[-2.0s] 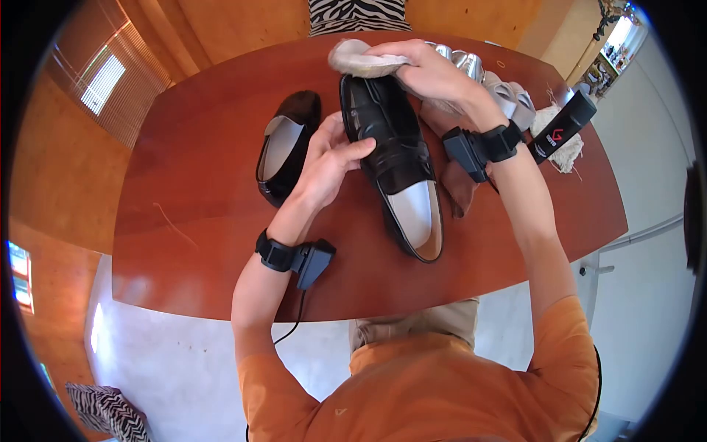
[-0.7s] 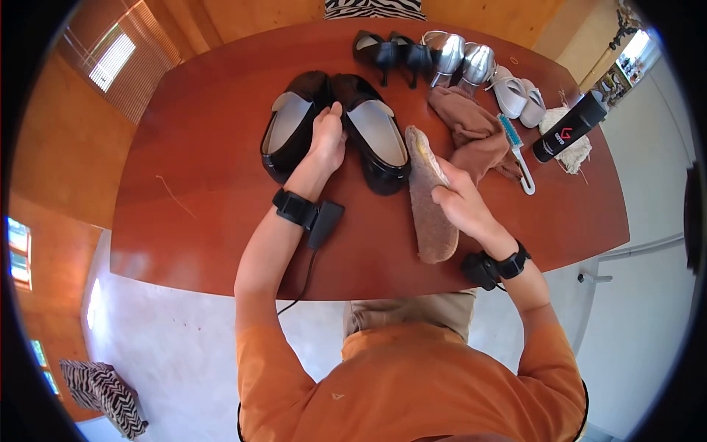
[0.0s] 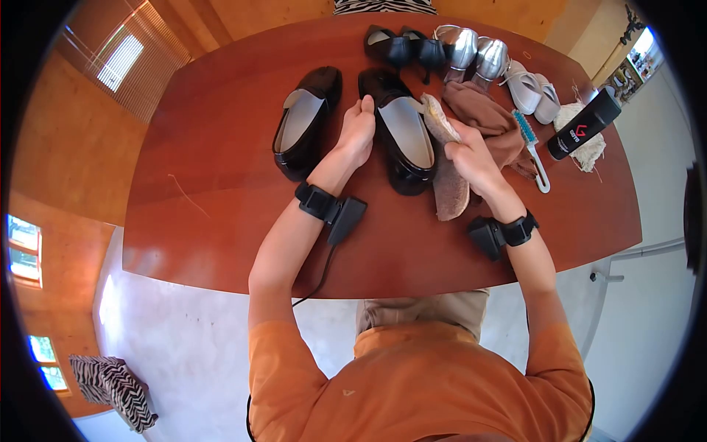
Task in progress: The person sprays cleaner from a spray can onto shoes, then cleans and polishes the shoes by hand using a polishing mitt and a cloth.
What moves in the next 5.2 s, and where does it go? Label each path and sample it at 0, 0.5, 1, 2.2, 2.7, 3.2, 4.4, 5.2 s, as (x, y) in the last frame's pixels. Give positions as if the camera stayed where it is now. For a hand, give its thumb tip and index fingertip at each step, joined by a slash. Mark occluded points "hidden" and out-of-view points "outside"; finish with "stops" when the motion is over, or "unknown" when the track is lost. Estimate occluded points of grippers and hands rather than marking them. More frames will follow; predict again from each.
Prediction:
black leather loafer: (399, 130) (385, 134) (384, 137) (385, 132) (355, 141) (337, 160) (377, 177) (396, 194)
cream polishing mitt: (446, 160) (435, 164) (461, 112) (492, 131) stops
brown cloth: (486, 122) (486, 122) (486, 122) (530, 146) (417, 137) (394, 133) (422, 137) (426, 127)
left hand: (366, 96)/(382, 100) (354, 99)/(374, 104) (346, 106)/(363, 109) (397, 186)/(373, 134) (373, 175)/(361, 147) (355, 183)/(347, 151) (345, 237)/(356, 156) (338, 237)/(387, 169)
right hand: (449, 148)/(431, 124) (437, 153)/(419, 135) (458, 103)/(449, 71) (538, 127)/(545, 110) (416, 173)/(401, 128) (404, 188)/(380, 164) (419, 125)/(393, 113) (438, 139)/(410, 132)

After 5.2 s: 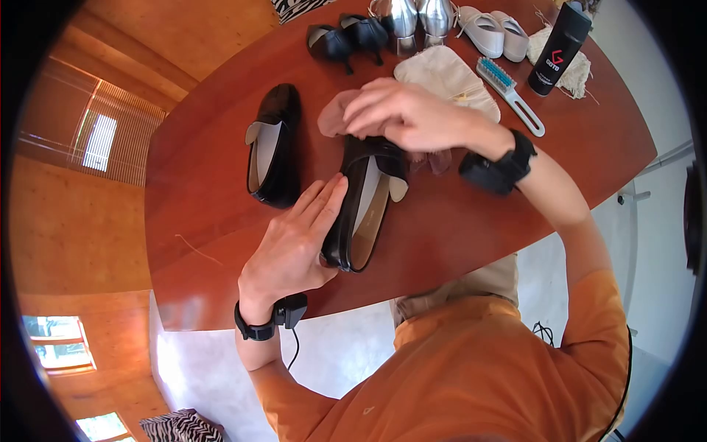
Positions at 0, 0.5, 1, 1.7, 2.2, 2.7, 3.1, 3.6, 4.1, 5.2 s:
black leather loafer: (365, 199) (345, 168) (360, 152) (338, 119) (326, 118) (309, 100) (336, 156) (348, 155) (350, 157) (307, 149)
brown cloth: (370, 119) (395, 147) (411, 173) (403, 144) (357, 117) (361, 125) (451, 201) (398, 96) (388, 99) (370, 157)
left hand: (324, 258)/(343, 179) (362, 227)/(329, 156) (366, 201)/(330, 131) (384, 188)/(330, 129) (395, 184)/(321, 124) (384, 188)/(348, 142) (365, 204)/(325, 137) (314, 138)/(334, 136) (311, 137)/(346, 134) (298, 119)/(330, 98)
right hand: (392, 124)/(358, 129) (390, 130)/(364, 100) (424, 178)/(399, 134) (414, 224)/(393, 184) (340, 115)/(328, 99) (385, 188)/(363, 158) (490, 214)/(455, 200) (388, 82)/(360, 72) (371, 84)/(341, 77) (389, 239)/(368, 209)

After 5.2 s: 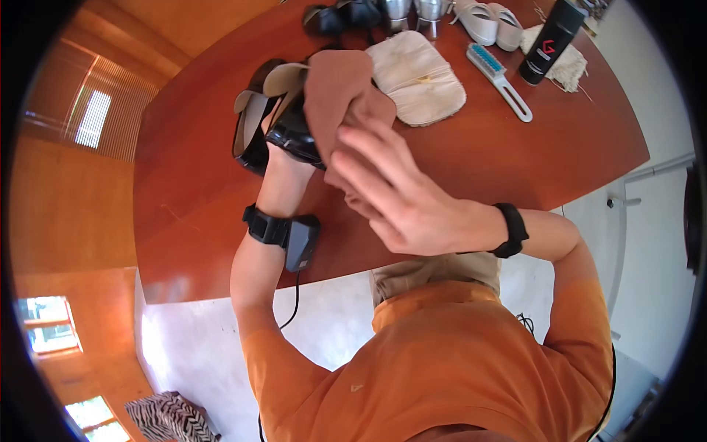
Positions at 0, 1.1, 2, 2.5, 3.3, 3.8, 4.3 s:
black leather loafer: (292, 116) (311, 104) (320, 122) (329, 109) (326, 110) (328, 104) (334, 100)
cream polishing mitt: (418, 77) (418, 77) (418, 77) (418, 77) (418, 77) (418, 77) (411, 65)
brown cloth: (347, 116) (399, 191) (383, 97) (472, 101) (513, 76) (500, 93) (500, 93)
left hand: (284, 87)/(317, 69) (264, 89)/(315, 79) (322, 118)/(355, 104) (311, 110)/(330, 101) (311, 110)/(323, 104) (305, 108)/(308, 94) (308, 108)/(315, 95)
right hand: (363, 200)/(341, 163) (429, 220)/(398, 207) (373, 67)/(353, 25) (491, 98)/(447, 68) (519, 73)/(498, 49) (424, 115)/(423, 64) (394, 98)/(408, 64)

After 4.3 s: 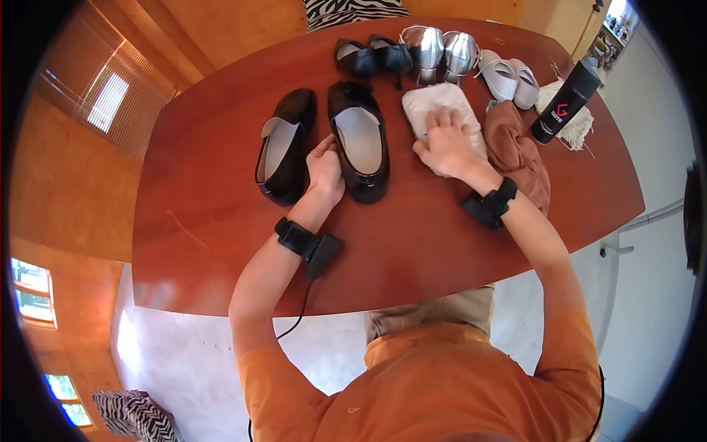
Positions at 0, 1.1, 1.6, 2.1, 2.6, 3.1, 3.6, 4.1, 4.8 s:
black leather loafer: (359, 140) (362, 143) (350, 134) (320, 91) stops
black leather loafer: (285, 145) (285, 145) (290, 141) (276, 147) (261, 164) (369, 151) (362, 150) (340, 155) (359, 139)
cream polishing mitt: (442, 122) (441, 136) (441, 136) (441, 136) (439, 141) (470, 109) (423, 132) (371, 140) (420, 98)
left hand: (335, 145)/(342, 132) (303, 179)/(248, 163) (304, 171)/(276, 159) (287, 171)/(269, 164) (254, 191)/(255, 180) (340, 168)/(347, 161) (347, 146)/(353, 138) (337, 131)/(349, 129) (336, 139)/(345, 140)
right hand: (416, 147)/(432, 115) (383, 215)/(400, 149) (364, 186)/(365, 133) (322, 121)/(330, 95) (418, 148)/(439, 117) (476, 115)/(475, 91) (419, 135)/(409, 97) (388, 177)/(365, 138) (427, 137)/(407, 96)

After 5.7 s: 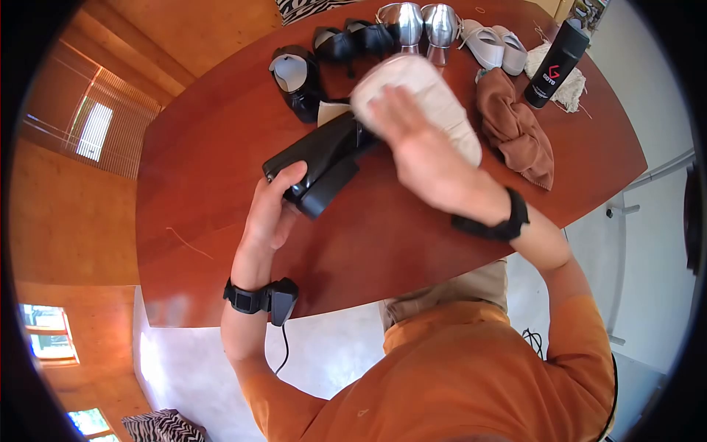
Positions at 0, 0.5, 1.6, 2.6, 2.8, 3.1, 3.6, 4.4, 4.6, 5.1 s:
black leather loafer: (326, 155) (351, 170) (350, 191) (358, 162) (345, 154) (338, 139) (351, 148) (368, 159) (363, 166) (361, 179)
cream polishing mitt: (418, 108) (436, 118) (404, 123) (442, 112) (444, 119) (423, 110) (361, 126) (410, 106) (441, 108) (436, 128)
left hand: (296, 162)/(309, 157) (329, 209)/(315, 161) (315, 222)/(308, 143) (328, 209)/(314, 146) (322, 180)/(300, 149) (332, 176)/(307, 131) (331, 174)/(294, 129) (337, 207)/(316, 157) (340, 214)/(323, 166) (354, 225)/(337, 166)
right hand: (409, 147)/(377, 102) (420, 142)/(387, 118) (414, 168)/(368, 148) (438, 140)/(404, 101) (440, 154)/(410, 107) (428, 172)/(414, 105) (331, 205)/(302, 169) (408, 108)/(368, 103) (428, 128)/(399, 113) (432, 161)/(395, 124)

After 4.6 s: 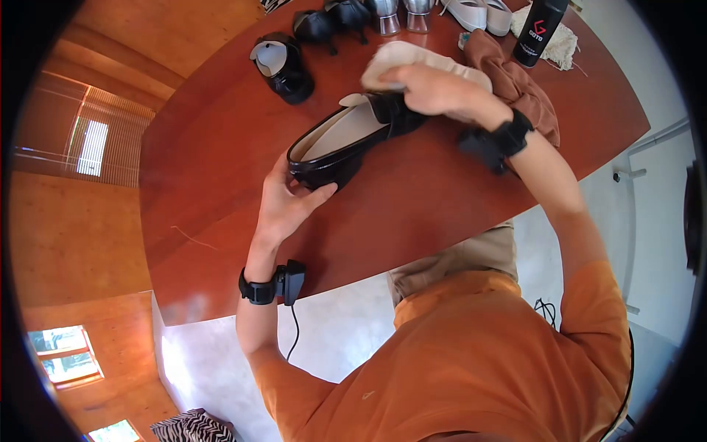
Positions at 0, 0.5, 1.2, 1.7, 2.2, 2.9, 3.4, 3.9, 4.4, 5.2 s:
black leather loafer: (351, 137) (352, 151) (322, 123) (318, 127) (314, 126) (275, 143) (314, 124) (349, 124) (353, 154) (324, 130)
cream polishing mitt: (425, 72) (419, 91) (408, 78) (399, 69) (397, 56) (344, 126) (387, 62) (417, 72) (378, 68) (376, 115)
left hand: (333, 187)/(312, 142) (350, 197)/(327, 141) (298, 127)/(306, 129) (287, 128)/(301, 135) (284, 127)/(305, 130) (270, 122)/(301, 123) (270, 121)/(296, 121) (335, 159)/(317, 134) (332, 191)/(342, 138) (320, 143)/(275, 131)
right hand: (415, 94)/(385, 82) (421, 125)/(378, 91) (403, 129)/(373, 74) (402, 113)/(369, 65) (401, 92)/(370, 45) (380, 170)/(306, 164) (391, 106)/(343, 72) (414, 72)/(377, 51) (385, 103)/(333, 109) (398, 158)/(355, 122)

